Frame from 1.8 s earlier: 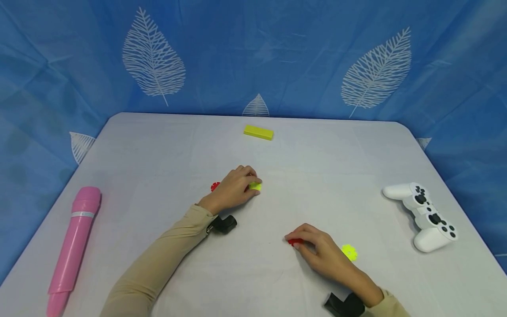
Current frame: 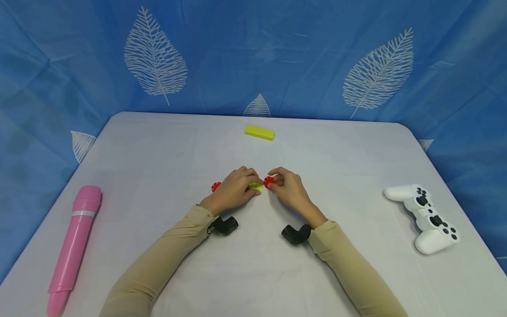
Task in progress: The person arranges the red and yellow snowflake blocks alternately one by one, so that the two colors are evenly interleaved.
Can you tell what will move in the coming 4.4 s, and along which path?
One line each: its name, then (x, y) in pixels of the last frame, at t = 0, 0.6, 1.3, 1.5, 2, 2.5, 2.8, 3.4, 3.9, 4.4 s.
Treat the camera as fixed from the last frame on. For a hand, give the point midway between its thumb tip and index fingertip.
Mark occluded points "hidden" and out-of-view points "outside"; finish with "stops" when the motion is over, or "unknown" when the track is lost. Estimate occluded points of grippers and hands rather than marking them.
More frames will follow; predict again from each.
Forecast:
left hand: (263, 190) (263, 189) (271, 190) stops
right hand: (271, 180) (269, 184) (277, 187) (283, 191) (307, 204) (322, 223) (333, 233) (351, 243) (347, 252) (351, 254)

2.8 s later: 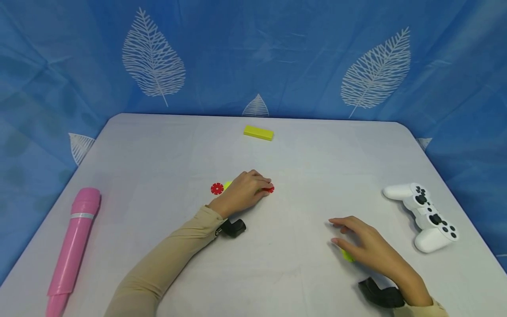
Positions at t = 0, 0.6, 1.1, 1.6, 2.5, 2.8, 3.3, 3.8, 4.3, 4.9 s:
yellow snowflake block: (349, 254) (349, 254) (349, 254) (352, 254) (348, 257) (349, 259) (342, 257) (326, 236) (305, 203) (281, 185)
right hand: (333, 233) (351, 242) (346, 251) (350, 253) (341, 259) (341, 259) (334, 258) (319, 237) (302, 205) (284, 183)

